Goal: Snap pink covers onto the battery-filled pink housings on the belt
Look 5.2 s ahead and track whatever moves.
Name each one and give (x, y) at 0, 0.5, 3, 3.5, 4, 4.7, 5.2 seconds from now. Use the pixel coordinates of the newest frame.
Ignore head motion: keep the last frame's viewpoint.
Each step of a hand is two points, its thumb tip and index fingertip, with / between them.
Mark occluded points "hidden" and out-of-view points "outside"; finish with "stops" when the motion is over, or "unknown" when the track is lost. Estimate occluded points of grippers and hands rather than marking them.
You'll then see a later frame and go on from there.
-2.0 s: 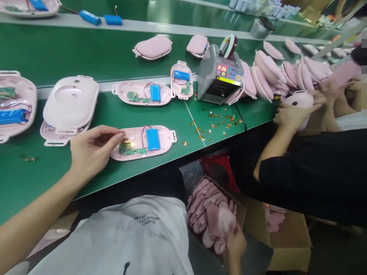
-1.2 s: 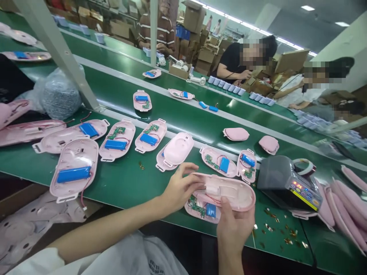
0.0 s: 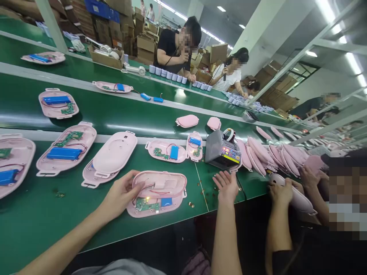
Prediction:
pink cover: (159, 183) (157, 185) (153, 120) stops
pink housing with battery: (58, 103) (58, 103) (104, 157) (155, 200) (143, 206) (149, 210) (147, 216)
pink cover: hidden hidden hidden hidden (200, 220) (176, 183) (142, 197)
left hand: (147, 183)/(144, 182) (146, 183)/(145, 181) (100, 141)/(102, 141) (145, 212)/(151, 207) (131, 229)/(144, 213) (131, 210)/(140, 206) (129, 206)/(137, 203)
right hand: (270, 175)/(255, 180) (219, 171)/(216, 174) unknown

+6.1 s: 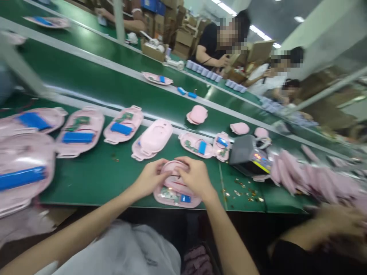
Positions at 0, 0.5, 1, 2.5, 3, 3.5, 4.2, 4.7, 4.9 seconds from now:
pink cover: (175, 171) (190, 170) (175, 168) (191, 110) stops
pink housing with battery: (196, 145) (196, 145) (196, 145) (196, 145) (198, 158) (195, 184) (188, 189) (191, 184) (191, 186)
pink cover: hidden hidden hidden hidden hidden (248, 242) (202, 178) (208, 156) (211, 168)
left hand: (178, 174)/(176, 169) (178, 167)/(171, 165) (176, 169)/(179, 166) (204, 131)/(202, 128) (188, 161)/(186, 157) (188, 182)/(185, 178) (183, 187)/(183, 190) (179, 174)/(180, 176) (179, 174)/(182, 176)
right hand: (178, 170)/(175, 163) (261, 171)/(252, 173) (184, 166)/(183, 170) unknown

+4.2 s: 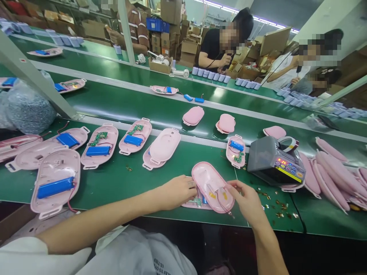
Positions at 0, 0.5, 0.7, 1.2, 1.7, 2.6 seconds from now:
pink cover: (213, 187) (218, 162) (224, 178) (219, 184) (199, 174) (200, 177)
left hand: (192, 197)/(192, 201) (186, 183)/(187, 186) (185, 183)/(189, 186) (192, 175)/(189, 168) (191, 184)/(194, 174) (198, 175)/(191, 174)
right hand: (226, 184)/(224, 188) (222, 161)/(226, 156) (226, 181)/(236, 177) (216, 190)/(227, 183) (194, 173)/(197, 169) (287, 180)/(271, 181)

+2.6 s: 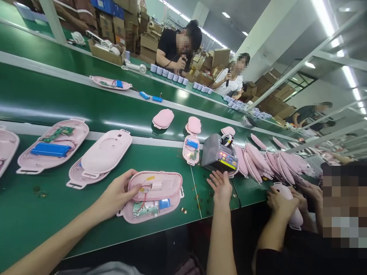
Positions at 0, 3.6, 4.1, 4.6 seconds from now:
pink cover: (155, 185) (157, 124) stops
pink housing with battery: (107, 151) hidden (160, 219) (135, 215)

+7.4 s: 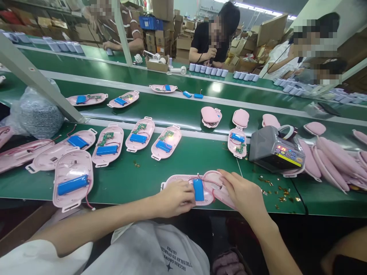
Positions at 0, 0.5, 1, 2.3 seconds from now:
pink housing with battery: (189, 190) (198, 191) stops
pink cover: (222, 188) (186, 171) (187, 170) (204, 166)
left hand: (194, 202)/(192, 206) (186, 172)/(189, 172) (185, 168)/(180, 159) (186, 164)/(184, 160)
right hand: (223, 178)/(220, 172) (197, 167)/(195, 161) (191, 163)/(189, 161) unknown

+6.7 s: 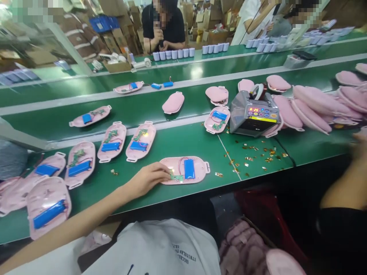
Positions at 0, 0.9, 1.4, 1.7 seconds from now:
pink housing with battery: (183, 170) (173, 177) stops
left hand: (166, 176)/(170, 181) (159, 169)/(162, 171) (153, 160)/(156, 163) (160, 162)/(153, 153)

